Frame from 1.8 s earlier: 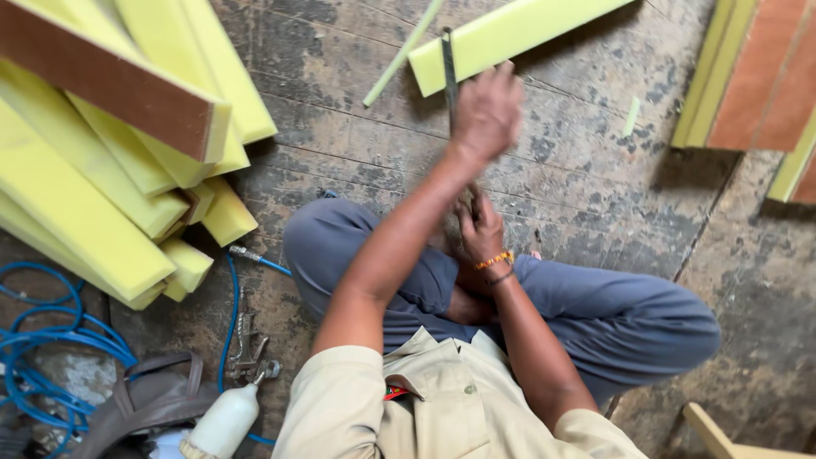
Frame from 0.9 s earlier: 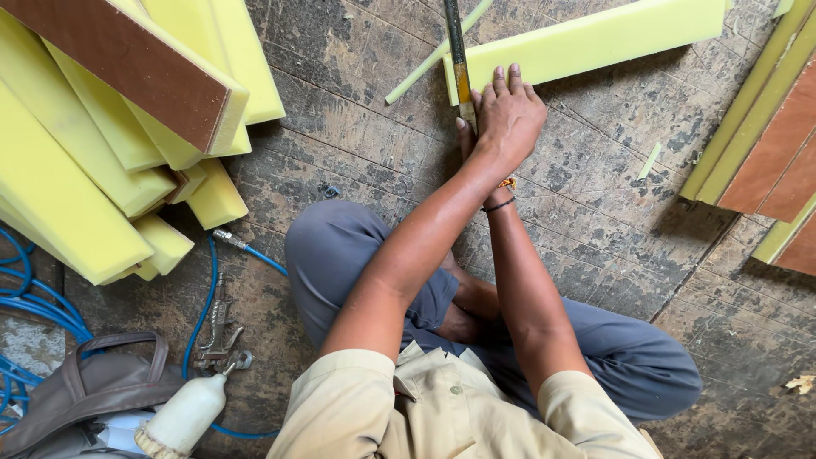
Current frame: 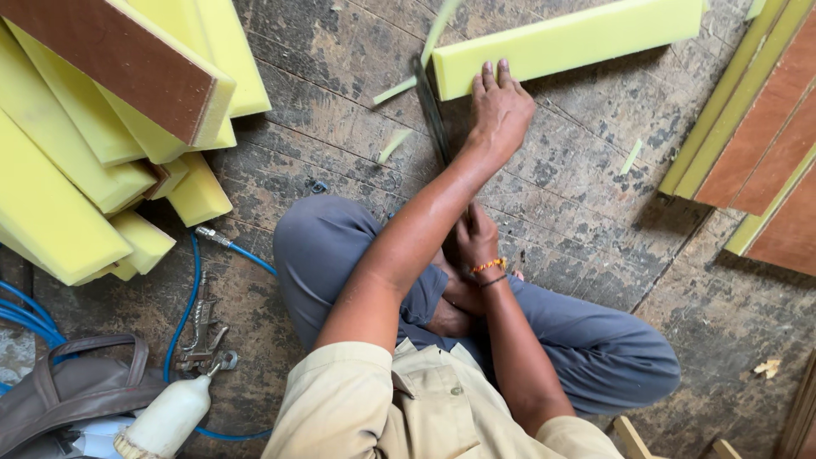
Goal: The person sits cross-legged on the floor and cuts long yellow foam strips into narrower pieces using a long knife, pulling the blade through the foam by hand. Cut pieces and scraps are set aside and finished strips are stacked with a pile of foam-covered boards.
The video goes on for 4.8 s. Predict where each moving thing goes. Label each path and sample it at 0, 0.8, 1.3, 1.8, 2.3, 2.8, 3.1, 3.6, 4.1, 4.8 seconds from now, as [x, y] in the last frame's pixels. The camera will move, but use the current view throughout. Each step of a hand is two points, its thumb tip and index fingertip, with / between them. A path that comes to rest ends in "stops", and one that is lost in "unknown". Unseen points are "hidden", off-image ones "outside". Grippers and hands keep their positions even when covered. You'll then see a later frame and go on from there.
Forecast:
long knife with yellow taped handle: [439, 134] [438, 157] [576, 86] [589, 65] [544, 3] outside outside outside [535, 24] [542, 6]
yellow foam-covered board: [567, 43] [541, 107] [513, 107] [520, 79] [504, 104] [507, 97] [508, 89] [506, 94] [516, 85] [538, 43]
short foam scrap: [394, 145] [378, 140] stops
left hand: [504, 105]/[511, 74] [500, 43]/outside [533, 124]/[520, 99] [500, 159]/[479, 107] [507, 216]/[485, 153] [504, 219]/[485, 155] [504, 213]/[485, 153] [505, 210]/[486, 153] [504, 209]/[487, 154] [482, 167]/[473, 131]
right hand: [458, 207]/[465, 191] [455, 220]/[463, 203] [527, 178]/[536, 172] [534, 134]/[544, 129] [526, 37]/[553, 8] [532, 0]/outside outside [527, 24]/outside [513, 80]/[535, 53] [517, 73]/[542, 44]

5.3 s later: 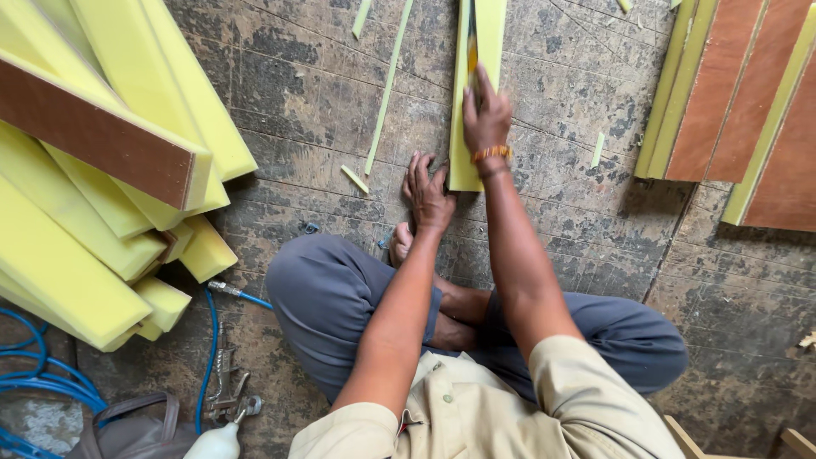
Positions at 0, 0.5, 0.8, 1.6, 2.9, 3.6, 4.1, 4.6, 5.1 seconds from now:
long knife with yellow taped handle: [472, 38] [469, 67] [467, 97] [464, 116] [455, 180] [544, 177] [543, 173] [439, 132] [419, 107]
yellow foam-covered board: [482, 64] [482, 74] [481, 86] [478, 94] [474, 105] [474, 105] [491, 86] [521, 92] [523, 92]
long thin foam offcut: hidden hidden hidden [454, 105] [447, 110] [408, 92] stops
left hand: [455, 187]/[449, 166] [457, 186]/[451, 166] [451, 182]/[450, 168] [449, 168]/[449, 158] [449, 150]/[444, 154] [467, 129]/[443, 106] [421, 154]/[451, 101] [507, 169]/[511, 128] [486, 140]/[482, 112]
right hand: [466, 85]/[479, 58] [465, 114]/[477, 88] [464, 149]/[476, 124] [458, 163]/[472, 138] [453, 233]/[467, 214] [506, 253]/[515, 243] [499, 249]/[509, 242] [443, 213]/[453, 202] [421, 164]/[431, 155]

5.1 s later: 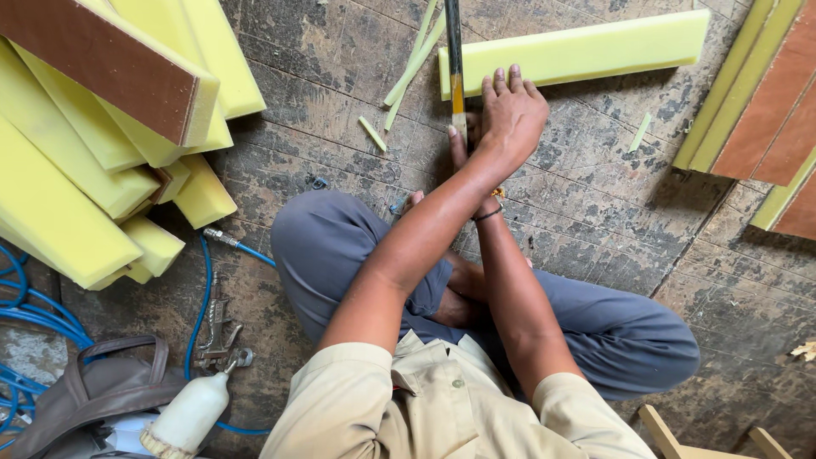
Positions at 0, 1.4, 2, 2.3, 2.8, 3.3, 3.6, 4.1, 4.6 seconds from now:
long knife with yellow taped handle: [455, 57] [445, 118] [418, 140] [475, 103] [701, 112] [797, 174] outside [762, 61] [698, 26]
yellow foam-covered board: [574, 54] [572, 54] [479, 5] [75, 40] outside [16, 113] stops
yellow foam-covered board: [719, 79] [719, 79] [719, 79] [719, 79] [738, 145] [747, 102] [746, 82] [710, 43] [700, 40]
left hand: [521, 105]/[521, 73] [499, 75]/[529, 23] [495, 27]/outside [130, 60]/outside [88, 123]/outside [279, 163]/[237, 130] [459, 203]/[458, 149] [460, 203]/[458, 165] [461, 198]/[455, 169]
right hand: [448, 124]/[460, 115] [461, 207]/[472, 185] [448, 199]/[451, 179] [474, 169]/[482, 154] [680, 124]/[692, 124] [732, 132]/[730, 159] [708, 132]/[732, 150] [674, 96]/[686, 119] [641, 96]/[655, 113]

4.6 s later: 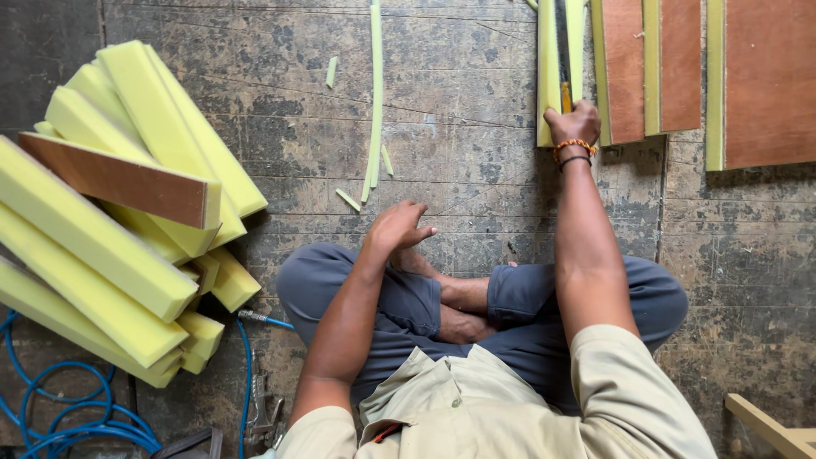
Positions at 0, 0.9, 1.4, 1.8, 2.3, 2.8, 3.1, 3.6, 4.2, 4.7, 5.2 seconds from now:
long knife with yellow taped handle: [562, 51] [496, 123] [492, 130] [490, 120] [444, 54] [441, 57] [440, 51] [439, 53] [438, 58] [439, 29] [440, 47]
yellow foam-covered board: [558, 57] [446, 94] [443, 110] [443, 110] [441, 113] [443, 125] [443, 125] [444, 122] [451, 90] stops
left hand: [434, 230]/[424, 211] [441, 197]/[432, 168] [433, 208]/[437, 178] [431, 210]/[437, 169] [449, 223]/[444, 190] [460, 239]/[453, 214] [460, 236]/[455, 209] [464, 233]/[458, 212] [458, 217]/[453, 193] stops
right hand: [551, 110]/[569, 117] [464, 172]/[491, 185] [489, 168]/[503, 163] [484, 170]/[485, 168] [441, 100]/[455, 70] [435, 79]/[448, 48] [433, 73]/[445, 38] [432, 82]/[444, 50] [436, 116]/[451, 84] [434, 83]/[448, 52] [439, 100]/[450, 73]

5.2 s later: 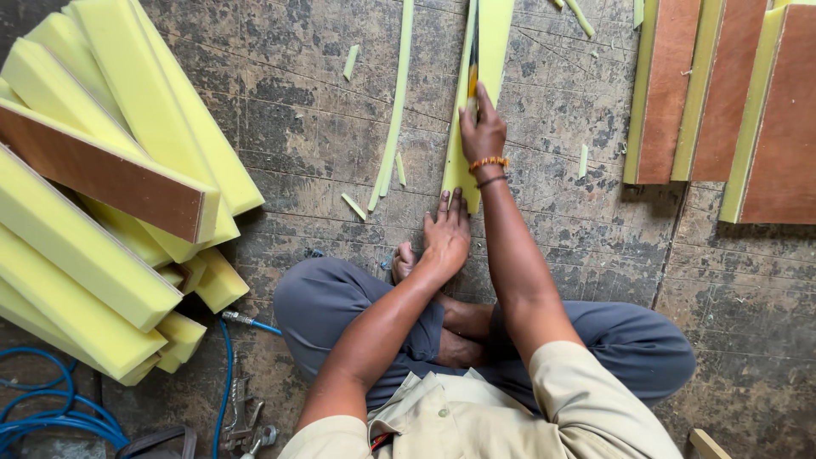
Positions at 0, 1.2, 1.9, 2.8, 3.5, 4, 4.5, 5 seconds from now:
long knife with yellow taped handle: [473, 51] [471, 85] [467, 134] [462, 163] [455, 204] [453, 219] [459, 256] [548, 209]
yellow foam-covered board: [477, 92] [476, 84] [478, 108] [473, 131] [472, 130] [472, 130] [472, 130] [479, 104]
long thin foam offcut: [463, 77] [458, 89] [455, 120] [451, 139] [444, 133] [443, 124] [379, 116] [363, 120]
left hand: [458, 229]/[460, 199] [448, 193]/[447, 175] [450, 193]/[448, 176] [452, 190]/[449, 175] [452, 176]/[443, 175] [449, 169]/[443, 177] [373, 144]/[355, 142] [443, 178]/[464, 141]
right hand: [462, 108]/[479, 81] [461, 148]/[478, 121] [458, 196]/[476, 170] [455, 224]/[470, 200] [450, 266]/[465, 241] [449, 274]/[463, 248] [474, 318]/[483, 288] [518, 289]/[526, 275]

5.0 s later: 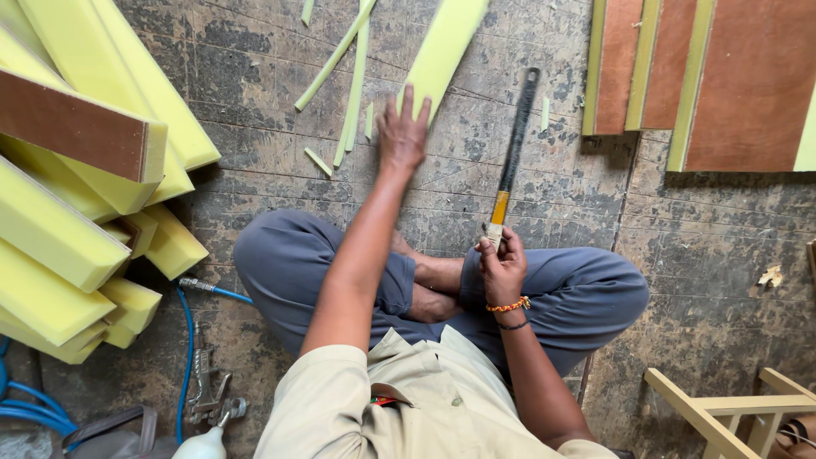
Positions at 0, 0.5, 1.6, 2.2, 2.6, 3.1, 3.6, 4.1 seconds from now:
long knife with yellow taped handle: [513, 159] [407, 109] [382, 97] [384, 143] [368, 134] [467, 70] [371, 185] [621, 110]
yellow foam-covered board: [442, 54] [460, 42] [463, 42] [464, 44] [462, 42] outside [285, 18] [386, 91]
left hand: [409, 135]/[428, 96] [461, 115]/[456, 101] [419, 102]/[419, 77] [429, 102]/[425, 77] [417, 73]/[424, 27] [345, 39]/outside [298, 75]/outside [348, 86]/[322, 12]
right hand: [486, 240]/[493, 227] [425, 196]/[433, 184] [405, 169]/[411, 160] [421, 211]/[426, 188] [417, 215]/[418, 191] [491, 131]/[489, 113] [425, 186]/[414, 176] [582, 140]/[582, 139]

